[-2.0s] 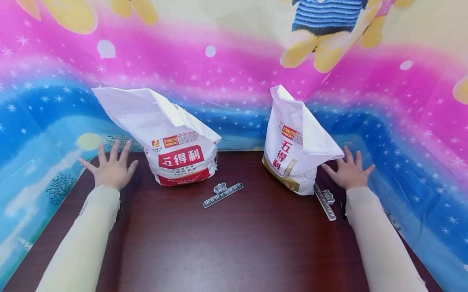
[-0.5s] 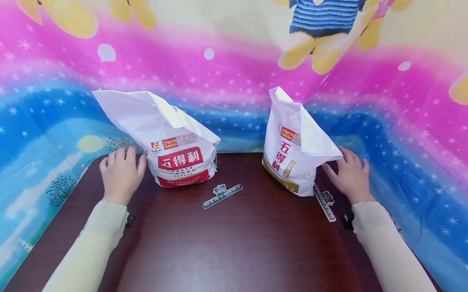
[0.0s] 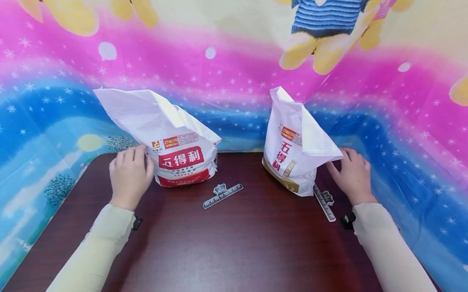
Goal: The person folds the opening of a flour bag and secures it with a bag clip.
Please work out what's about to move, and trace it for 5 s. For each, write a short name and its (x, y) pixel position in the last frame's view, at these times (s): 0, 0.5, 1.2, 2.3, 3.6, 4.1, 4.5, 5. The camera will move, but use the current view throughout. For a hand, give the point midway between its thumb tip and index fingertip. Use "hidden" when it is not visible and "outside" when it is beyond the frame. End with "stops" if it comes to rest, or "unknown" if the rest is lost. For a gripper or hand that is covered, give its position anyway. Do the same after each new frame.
left hand: (148, 153) (164, 155) (195, 154) (237, 139) (270, 130) (288, 128) (303, 130) (311, 133)
right hand: (335, 155) (337, 154) (343, 150) (349, 135) (329, 139) stops

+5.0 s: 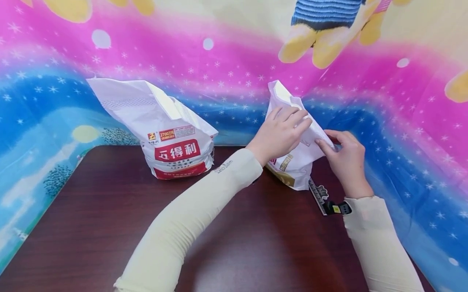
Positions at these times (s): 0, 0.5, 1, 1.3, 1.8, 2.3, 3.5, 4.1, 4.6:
left hand: (309, 128) (313, 130) (317, 133) (320, 134) (316, 136) (316, 133) (302, 119) (300, 117) (298, 118)

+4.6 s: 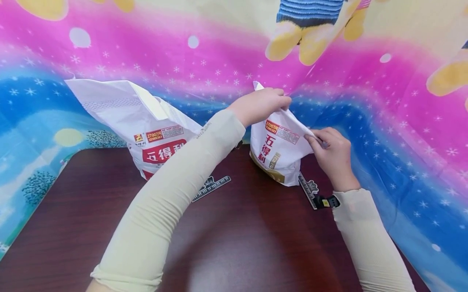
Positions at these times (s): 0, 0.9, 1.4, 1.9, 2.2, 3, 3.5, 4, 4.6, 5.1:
right hand: (310, 133) (308, 134) (309, 134) (315, 135) (320, 139) (324, 153) (317, 162) (312, 173) (310, 184) (305, 190)

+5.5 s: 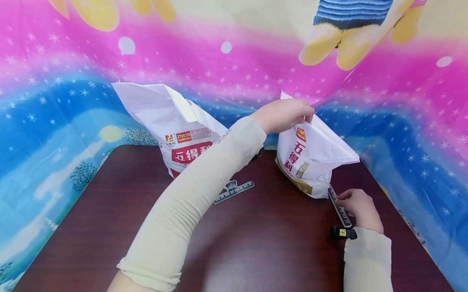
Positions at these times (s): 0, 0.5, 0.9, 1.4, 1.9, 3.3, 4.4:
right hand: (342, 202) (349, 202) (351, 203) (351, 206) (351, 205) (343, 197) (344, 195)

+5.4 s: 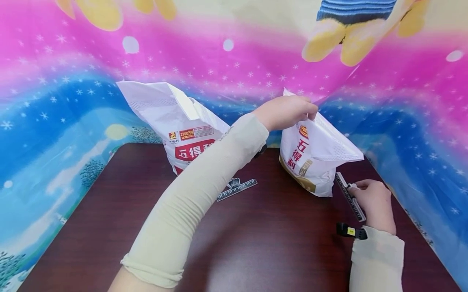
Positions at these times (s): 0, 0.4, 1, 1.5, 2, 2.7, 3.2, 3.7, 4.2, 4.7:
piano-key bag clip: (351, 195) (353, 193) (360, 184) (367, 165) (371, 154) (374, 147) (373, 146) (367, 146) (356, 145) (342, 142)
right hand: (356, 188) (359, 184) (369, 175) (379, 163) (384, 155) (388, 150) (388, 153) (385, 154) (373, 154) (361, 149)

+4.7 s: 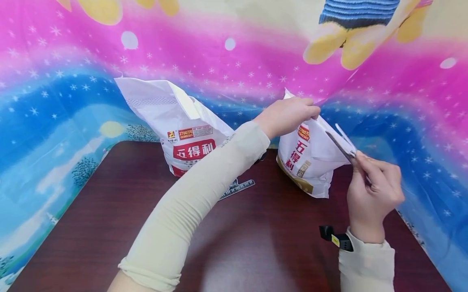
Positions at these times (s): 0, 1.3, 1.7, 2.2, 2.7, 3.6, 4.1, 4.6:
piano-key bag clip: (344, 144) (336, 135) (333, 133) stops
right hand: (362, 152) (353, 141) (350, 139) (351, 137) (348, 139) stops

